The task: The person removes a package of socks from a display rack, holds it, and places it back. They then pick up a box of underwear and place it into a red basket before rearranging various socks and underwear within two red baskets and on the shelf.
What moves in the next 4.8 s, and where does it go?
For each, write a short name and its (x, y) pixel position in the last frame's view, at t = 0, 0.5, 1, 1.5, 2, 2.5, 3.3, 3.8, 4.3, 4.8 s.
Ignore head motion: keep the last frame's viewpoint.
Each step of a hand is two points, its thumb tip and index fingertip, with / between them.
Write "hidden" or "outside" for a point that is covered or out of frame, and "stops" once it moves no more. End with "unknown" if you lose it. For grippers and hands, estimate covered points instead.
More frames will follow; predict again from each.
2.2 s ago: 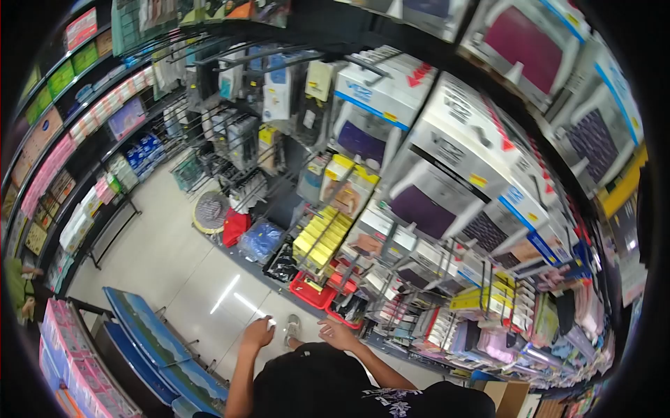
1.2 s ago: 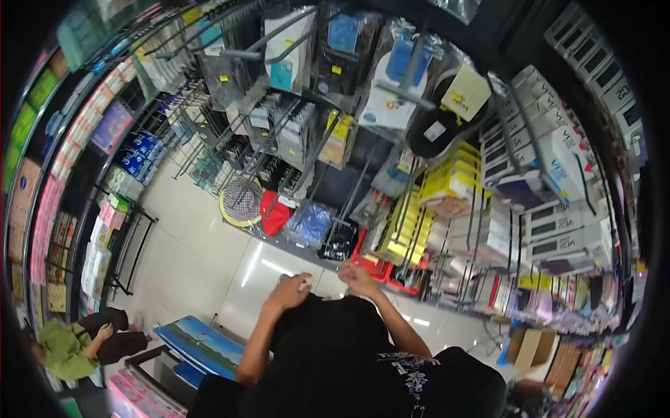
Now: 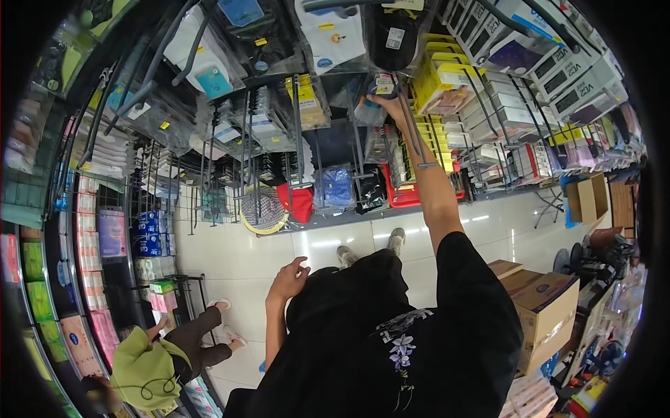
blue and grey sock pack: (373, 104) (377, 118) (394, 127) (405, 150) (425, 214) (379, 223) (372, 211) (372, 201) (382, 199) (407, 212)
blue and grey sock pack: hidden hidden hidden hidden hidden hidden hidden hidden (374, 168) (375, 149)
left hand: (308, 270)/(305, 260) (324, 259)/(321, 248) (338, 251)/(336, 239) (321, 263)/(318, 251) (327, 262)/(329, 251) (344, 200)/(344, 181) (350, 173)/(353, 161) (350, 163)/(350, 156) (349, 154)/(348, 152) (343, 127)/(343, 125)
right hand: (369, 100)/(383, 83) (376, 104)/(380, 93) (390, 117)/(391, 111) (401, 152)/(403, 140) (419, 214)/(423, 198) (371, 228)/(376, 208) (367, 214)/(369, 193) (367, 207)/(368, 183) (374, 201)/(381, 176) (403, 211)/(407, 193)

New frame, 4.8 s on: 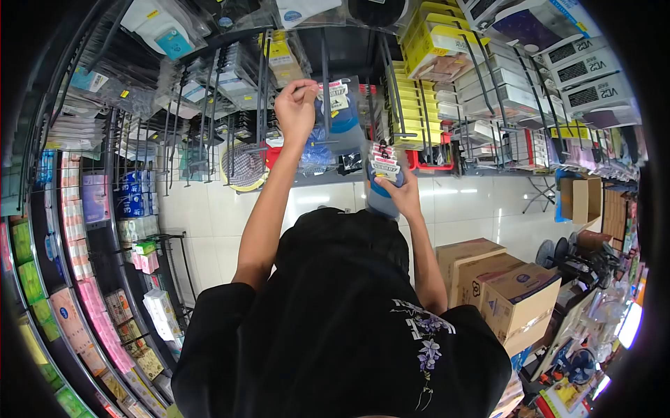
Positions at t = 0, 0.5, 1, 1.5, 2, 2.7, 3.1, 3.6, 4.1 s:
blue and grey sock pack: (384, 182) (370, 178) (345, 174) (344, 170) (344, 171) (347, 174) (358, 168) (392, 175) (352, 169)
blue and grey sock pack: (340, 113) (333, 98) (324, 79) stops
black sock pack with white label: hidden hidden hidden hidden hidden (328, 138) (332, 129) (339, 123) (329, 99)
left hand: (316, 86)/(315, 84) (316, 116)/(314, 104) (309, 140)/(316, 134) (312, 131)/(318, 125) (309, 128)/(319, 121) (310, 126)/(319, 127) (307, 114)/(316, 114) (307, 96)/(316, 96) (307, 126)/(316, 121)
right hand: (379, 180)/(385, 161) (362, 176)/(367, 155) (339, 177)/(339, 150) (336, 174)/(338, 151) (337, 173)/(339, 150) (340, 175)/(344, 149) (350, 167)/(356, 148) (388, 171)/(394, 160) (343, 172)/(348, 150)

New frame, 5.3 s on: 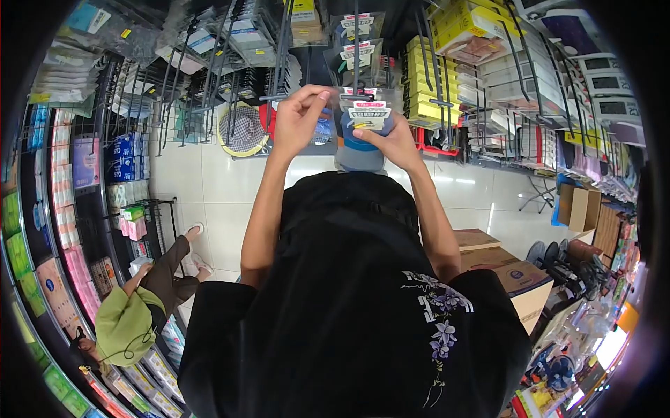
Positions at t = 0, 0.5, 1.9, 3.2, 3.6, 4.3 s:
blue and grey sock pack: (364, 133) (366, 127) (409, 146) (383, 138) (377, 133) (374, 138)
black sock pack with white label: hidden (367, 92) (386, 76) (355, 30) stops
orange, black and white sock pack: hidden hidden hidden (360, 120) (349, 121) (345, 129)
left hand: (327, 94)/(335, 91) (329, 89)/(336, 86) (336, 50)/(335, 50) (349, 101)/(356, 95) (335, 94)/(343, 92) (334, 91)/(341, 92)
right hand: (356, 133)/(361, 114) (358, 127)/(359, 105) (404, 143)/(404, 129) (376, 130)/(378, 118) (370, 128)/(370, 117) (368, 130)/(368, 116)

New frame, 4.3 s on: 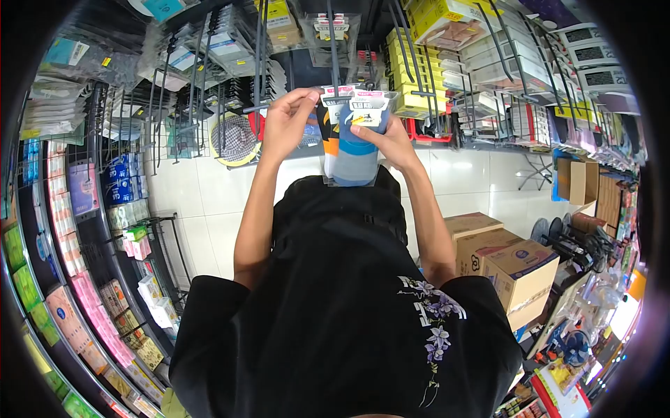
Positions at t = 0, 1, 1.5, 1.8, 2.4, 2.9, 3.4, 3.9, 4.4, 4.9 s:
blue and grey sock pack: (361, 136) (368, 131) (356, 132) (349, 126) (353, 133) (350, 124) (335, 58) (332, 21) (332, 15) (329, 24)
orange, black and white sock pack: (331, 131) (327, 80) (326, 61) (328, 49) (328, 49) (328, 49) hidden hidden hidden hidden
left hand: (315, 94)/(323, 94) (314, 45)/(318, 44) (311, 40)/(315, 39) (301, 59)/(304, 53) (315, 102)/(320, 95) (317, 92)/(321, 87) (310, 37)/(311, 35) (308, 106)/(308, 93) (280, 157)/(282, 148) (289, 164)/(290, 155)
right hand: (354, 129)/(354, 114) (358, 123)/(361, 112) (341, 126)/(344, 117) (334, 121)/(338, 113) (338, 129)/(341, 118) (336, 119)/(338, 111) (326, 76)/(335, 59) (316, 36)/(326, 8) (318, 28)/(327, 4) (351, 138)/(349, 131)

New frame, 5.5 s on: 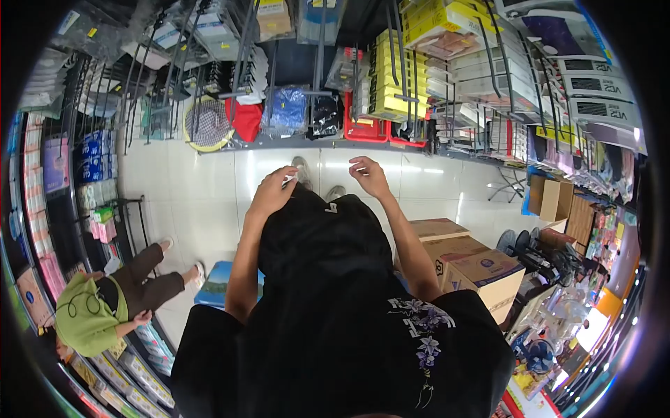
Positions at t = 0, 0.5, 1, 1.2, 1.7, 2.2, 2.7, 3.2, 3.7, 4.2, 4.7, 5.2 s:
bunch of dark sock packs in clear bags: (347, 69) (347, 69) (347, 69) (347, 69) (347, 69) (342, 67) (345, 67) (340, 75) (338, 106) (339, 119) (342, 112) (343, 118)
left hand: (294, 181)/(295, 172) (313, 226)/(312, 218) (302, 228)/(300, 218) (287, 223)/(286, 213) (251, 193)/(251, 184) (241, 196)/(241, 185) (235, 196)/(234, 185) (244, 199)/(243, 188) (291, 196)/(291, 186) (326, 172)/(325, 157) (345, 128)/(328, 93) (346, 127)/(334, 103)
right hand: (352, 171)/(352, 164) (365, 155)/(366, 148) (369, 119)/(360, 120) (358, 119)/(366, 105) (365, 62)/(367, 56) (345, 54)/(361, 48) (341, 62)/(358, 43) (342, 76)/(357, 60) (343, 105)/(358, 87) (341, 114)/(356, 104) (361, 109)/(359, 101) (361, 125)/(357, 106)

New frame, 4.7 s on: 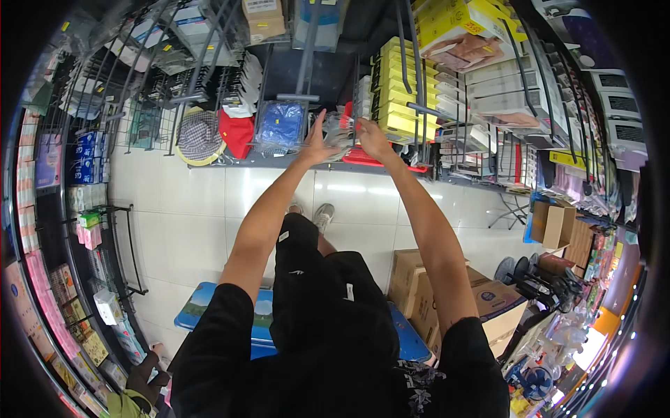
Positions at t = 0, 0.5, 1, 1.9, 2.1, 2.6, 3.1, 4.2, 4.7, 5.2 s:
bunch of dark sock packs in clear bags: (339, 131) (340, 137) (340, 162) (306, 211) (307, 217) (308, 206) (309, 183) (266, 176) (257, 167) (261, 154)
left hand: (341, 149)/(324, 108) (343, 148)/(330, 120) (348, 166)/(338, 144) (301, 192)/(296, 181) (300, 199)/(294, 187) (307, 192)/(289, 167) (312, 175)/(298, 154) (264, 168)/(250, 143) (252, 158)/(246, 142) (254, 161)/(248, 141)
right hand: (361, 128)/(359, 119) (360, 147)/(356, 125) (356, 162)/(356, 140) (329, 179)/(321, 175) (323, 187)/(316, 181) (327, 177)/(322, 175) (309, 173)/(319, 153) (263, 166)/(273, 143) (254, 162)/(264, 141) (258, 162)/(270, 137)

